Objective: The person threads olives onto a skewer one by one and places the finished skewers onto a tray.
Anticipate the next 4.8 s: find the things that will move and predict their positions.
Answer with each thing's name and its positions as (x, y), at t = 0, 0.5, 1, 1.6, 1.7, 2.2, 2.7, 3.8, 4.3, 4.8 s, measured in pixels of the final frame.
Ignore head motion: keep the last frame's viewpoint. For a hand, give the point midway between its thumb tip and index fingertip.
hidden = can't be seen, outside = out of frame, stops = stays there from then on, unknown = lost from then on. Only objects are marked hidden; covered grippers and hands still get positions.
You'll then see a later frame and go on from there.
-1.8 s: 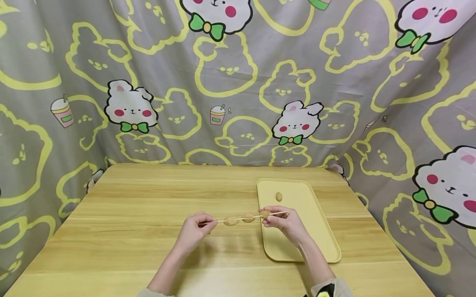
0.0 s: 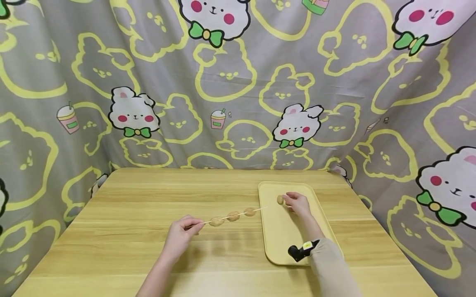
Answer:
green olive: (280, 200) (280, 199) (282, 201) (284, 201) (284, 202) (280, 207) (279, 213) (274, 214) (269, 216) (268, 216)
right hand: (286, 197) (282, 198) (282, 200) (284, 202) (283, 203) (279, 209) (276, 215) (272, 217) (268, 218) (266, 218)

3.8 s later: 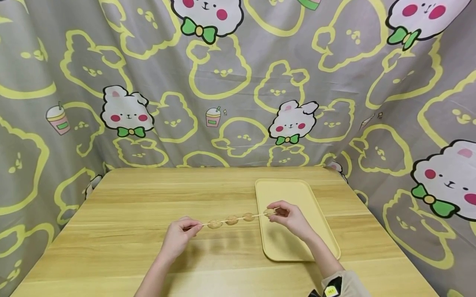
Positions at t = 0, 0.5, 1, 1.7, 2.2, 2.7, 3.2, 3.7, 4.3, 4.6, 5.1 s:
wooden skewer with olives: (225, 220) (226, 221) (228, 222) (233, 226) (241, 233) (250, 236) (259, 231) (260, 219) (267, 206) (272, 201) (280, 200)
green olive: (248, 217) (249, 217) (251, 217) (255, 219) (260, 220) (266, 221) (273, 213) (268, 200) (272, 188) (275, 184) (280, 183)
green olive: (270, 212) (267, 214) (265, 214) (267, 214) (270, 211) (274, 210) (280, 204) (273, 191) (275, 178) (277, 174) (279, 173)
left hand: (202, 228) (203, 229) (204, 231) (209, 237) (219, 252) (232, 262) (244, 257) (251, 247) (265, 232) (272, 226) (284, 221)
right hand: (269, 215) (265, 216) (263, 216) (267, 215) (270, 213) (276, 210) (286, 203) (303, 215) (333, 235) (337, 245) (337, 245)

